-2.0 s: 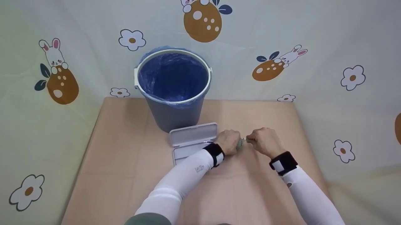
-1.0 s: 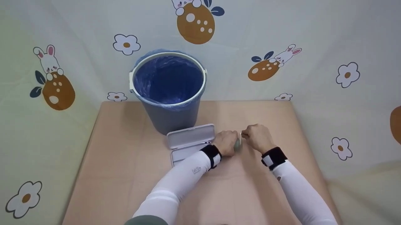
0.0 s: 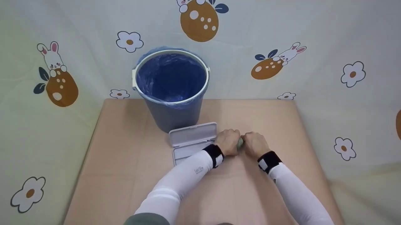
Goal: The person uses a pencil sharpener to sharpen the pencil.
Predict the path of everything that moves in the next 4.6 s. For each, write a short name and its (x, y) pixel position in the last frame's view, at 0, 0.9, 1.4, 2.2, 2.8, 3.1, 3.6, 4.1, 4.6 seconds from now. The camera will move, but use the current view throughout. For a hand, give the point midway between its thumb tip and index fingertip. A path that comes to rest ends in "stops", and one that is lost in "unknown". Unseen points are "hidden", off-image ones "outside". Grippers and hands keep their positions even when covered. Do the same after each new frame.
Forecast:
right hand: (243, 144) (244, 152) (242, 154) (243, 152) (244, 145) (244, 145) (244, 139) (244, 139) (245, 136)

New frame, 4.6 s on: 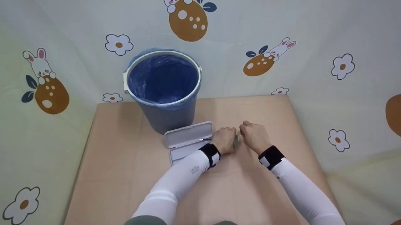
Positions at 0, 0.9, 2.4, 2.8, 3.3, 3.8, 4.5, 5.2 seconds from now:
right hand: (240, 133) (240, 133) (238, 138) (239, 142) (237, 150) (241, 153) (242, 147) (242, 139)

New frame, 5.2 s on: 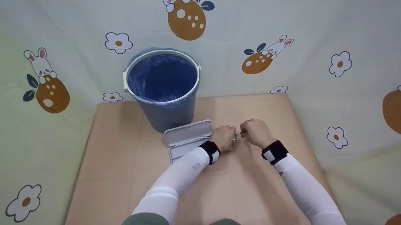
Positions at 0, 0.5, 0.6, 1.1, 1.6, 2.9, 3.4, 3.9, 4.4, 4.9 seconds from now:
right hand: (241, 136) (240, 133) (239, 133) (237, 137) (239, 141) (242, 150) (241, 150) (243, 146) (241, 139) (240, 138)

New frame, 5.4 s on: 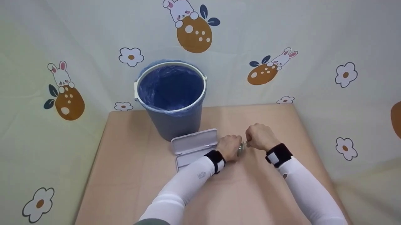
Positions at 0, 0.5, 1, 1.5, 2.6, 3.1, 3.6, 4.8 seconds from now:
right hand: (247, 146) (245, 142) (244, 151) (244, 155) (246, 159) (248, 159) (249, 158) (246, 148)

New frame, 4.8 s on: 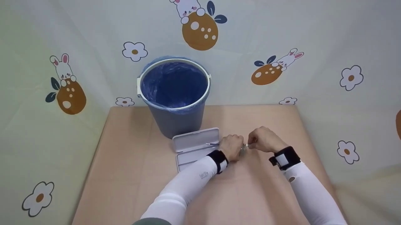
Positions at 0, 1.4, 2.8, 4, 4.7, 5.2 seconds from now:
right hand: (247, 148) (244, 146) (245, 160) (245, 153) (249, 148) (245, 142)

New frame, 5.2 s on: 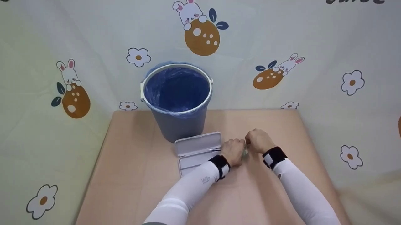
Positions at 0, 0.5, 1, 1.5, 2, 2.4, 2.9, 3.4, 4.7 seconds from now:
right hand: (247, 146) (249, 153) (248, 162) (247, 160) (249, 154) (248, 149) (245, 146) (248, 156) (249, 162)

